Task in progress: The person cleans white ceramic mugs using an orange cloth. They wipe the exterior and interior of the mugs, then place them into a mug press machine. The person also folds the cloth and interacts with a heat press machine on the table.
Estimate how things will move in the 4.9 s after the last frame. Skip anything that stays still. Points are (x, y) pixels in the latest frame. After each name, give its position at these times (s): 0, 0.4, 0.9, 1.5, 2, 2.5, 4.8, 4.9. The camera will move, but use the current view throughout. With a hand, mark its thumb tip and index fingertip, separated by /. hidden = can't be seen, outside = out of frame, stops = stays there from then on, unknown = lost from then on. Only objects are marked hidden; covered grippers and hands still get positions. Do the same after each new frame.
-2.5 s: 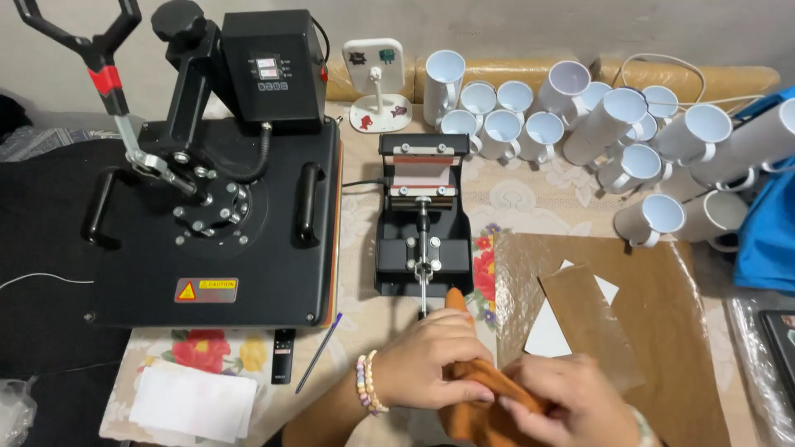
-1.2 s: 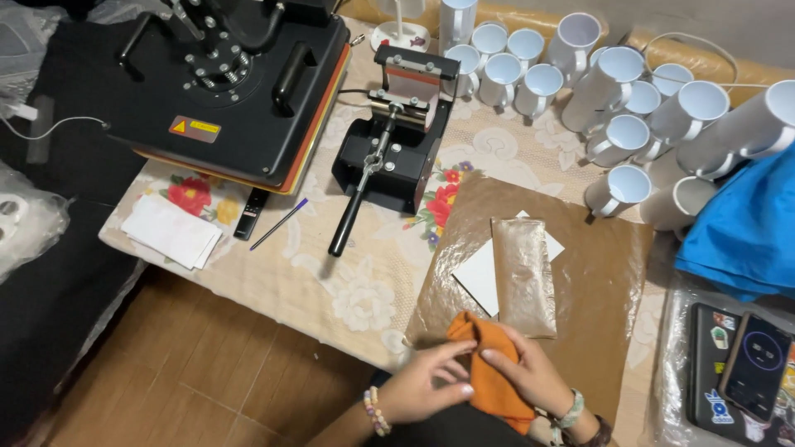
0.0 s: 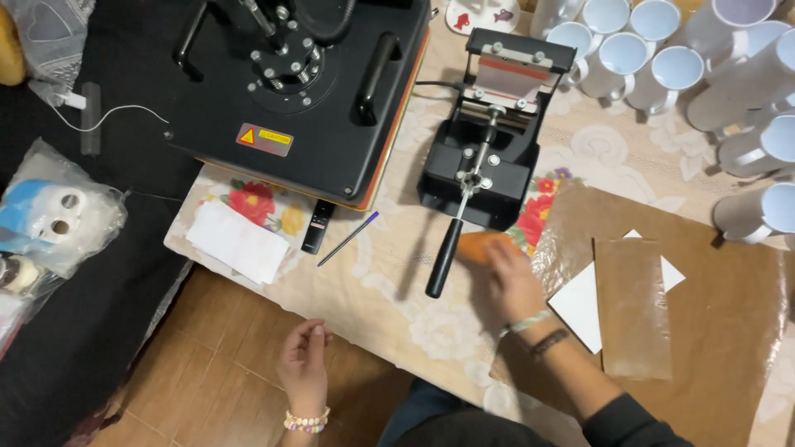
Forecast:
orange cloth: (482, 247) (451, 363) (772, 370) (768, 381) stops
small brown teflon sheet: (632, 308) (632, 308) (632, 308) (609, 314) (628, 349) (615, 356) hidden hidden
white paper strip: (583, 304) (583, 304) (573, 299) (578, 283) (638, 305) (620, 316) hidden hidden
left hand: (319, 328)/(324, 322) (413, 329)/(418, 323) (555, 298)/(541, 280) (569, 329)/(556, 325) (551, 336)/(557, 320) (558, 317)/(540, 288) outside outside
right hand: (476, 268)/(461, 247) (491, 380)/(462, 362) (718, 392)/(759, 374) (620, 359)/(623, 348) (662, 364)/(714, 339) (665, 351)/(671, 340) unknown

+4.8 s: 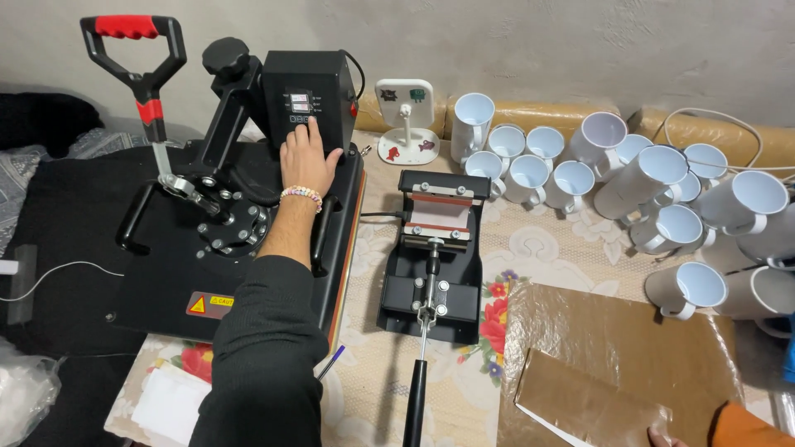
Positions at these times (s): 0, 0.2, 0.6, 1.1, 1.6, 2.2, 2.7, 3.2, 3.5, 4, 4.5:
small brown teflon sheet: hidden hidden hidden (596, 394) (578, 384) outside (637, 419) (615, 401) (615, 405) (611, 404) (590, 396)
white paper strip: hidden hidden hidden (600, 438) (583, 431) outside outside (621, 441) outside (617, 445) (603, 437)
left hand: (340, 151)/(311, 120) (339, 148)/(313, 120) (340, 146)/(318, 117) (354, 146)/(331, 113) (513, 416)/(499, 392) outside/(601, 446) (581, 409)/(572, 398) (534, 382)/(529, 383) (539, 398)/(532, 381) (533, 393)/(519, 381) (535, 399)/(525, 388)

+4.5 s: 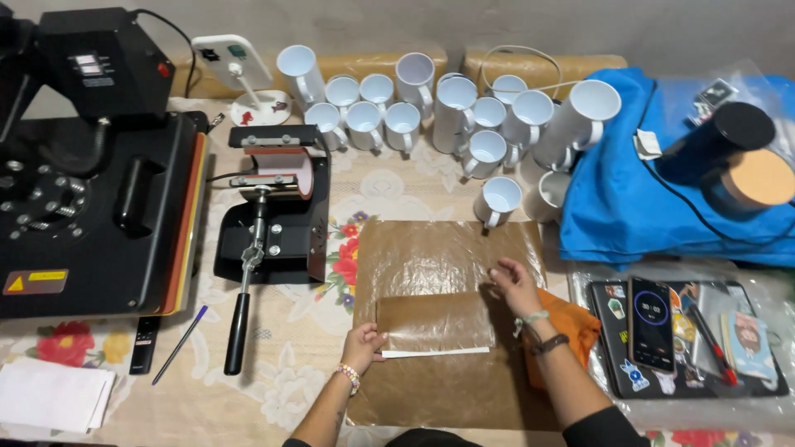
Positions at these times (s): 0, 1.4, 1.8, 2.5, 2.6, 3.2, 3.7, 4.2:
small brown teflon sheet: (434, 322) (384, 338) stops
white ceramic mug: (498, 201) (456, 332) (478, 420) (440, 336) (439, 329) (432, 342) stops
left hand: (388, 334)/(383, 327) (469, 387)/(430, 283) outside/(485, 376) (433, 354)/(434, 305) (425, 343)/(429, 299) (409, 348)/(441, 320) stops
right hand: (492, 272)/(497, 260) (500, 349)/(506, 381) (529, 395)/(536, 406) (465, 350)/(463, 346) (474, 346)/(470, 331) (443, 395)/(443, 357) (439, 402)/(441, 352) (446, 394)/(443, 365)

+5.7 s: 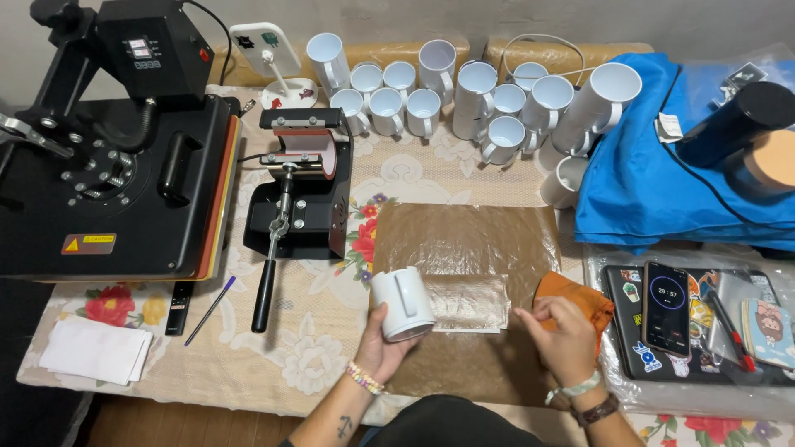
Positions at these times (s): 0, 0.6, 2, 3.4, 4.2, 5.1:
orange cloth: (576, 305) (552, 321) (484, 309) (459, 325) hidden hidden
white ceramic mug: (402, 304) (415, 312) (448, 320) (449, 306) (447, 290) (441, 297)
left hand: (388, 308)/(407, 291) (426, 341)/(403, 291) (455, 352)/(445, 289) (453, 327)/(456, 279) (430, 308)/(467, 269) (431, 317)/(460, 269)
right hand: (517, 317)/(535, 323) (562, 306)/(562, 312) (500, 328)/(473, 283) (461, 315)/(460, 307) (437, 307)/(439, 304) (427, 303)/(422, 281)

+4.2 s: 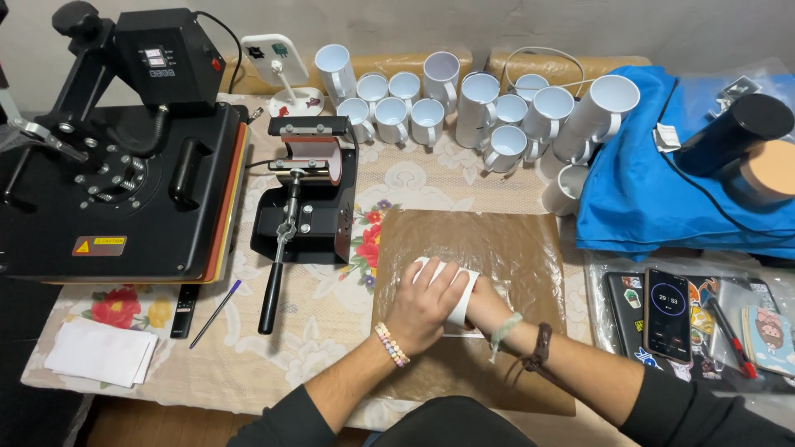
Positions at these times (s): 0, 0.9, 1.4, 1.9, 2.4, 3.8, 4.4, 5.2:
orange cloth: hidden hidden (464, 307) (596, 271) (582, 296) stops
white ceramic mug: (450, 293) (444, 300) (437, 299) (422, 305) (448, 317) (449, 330) (446, 340) (424, 335)
left hand: (433, 312)/(470, 272) (434, 321)/(463, 272) (424, 317)/(447, 276) (445, 325)/(399, 282) (456, 342)/(440, 281) (463, 354)/(450, 295) (432, 339)/(444, 304) (423, 341)/(415, 310)
right hand: (440, 311)/(442, 309) (430, 306)/(425, 284) (439, 304)/(434, 280) (591, 280)/(598, 253) (521, 314)/(518, 291) (468, 329)/(472, 331) (494, 325)/(495, 304) (456, 339)/(449, 341)

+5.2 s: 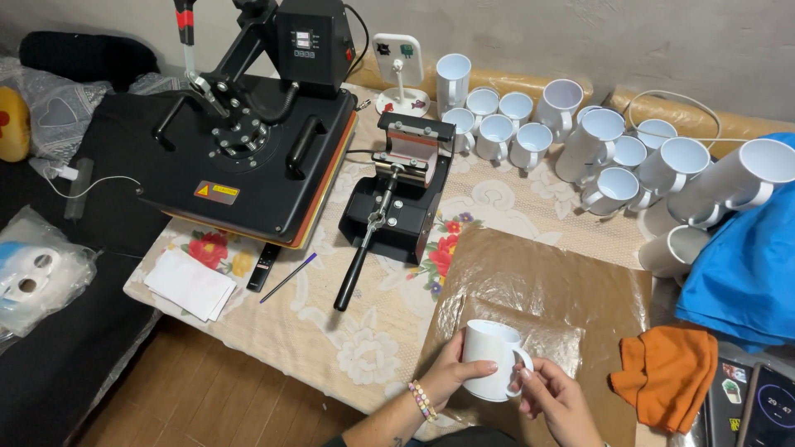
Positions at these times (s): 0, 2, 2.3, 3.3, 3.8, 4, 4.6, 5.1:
small brown teflon sheet: (534, 341) (534, 341) (534, 341) (504, 333) (515, 335) (514, 334) (553, 333) (557, 333)
white paper strip: (512, 375) (512, 375) (512, 375) (465, 356) (481, 359) (482, 360) (521, 339) (520, 339)
white ceramic mug: (491, 360) (542, 340) (537, 324) (564, 369) (557, 358) (553, 354) (541, 348) (543, 346)
left hand: (494, 366)/(485, 331) (342, 82)/(319, 64) (379, 164)/(377, 134) (454, 328)/(439, 318) (471, 326)/(463, 315) (473, 326)/(469, 312) (530, 346)/(524, 337) (531, 348)/(504, 316)
right hand: (524, 374)/(515, 374) (548, 371)/(545, 371) (539, 356)/(542, 360) (567, 379)/(554, 381) (576, 358)/(564, 362) (572, 351)/(559, 356) (541, 340)/(537, 345) (536, 352)/(539, 354)

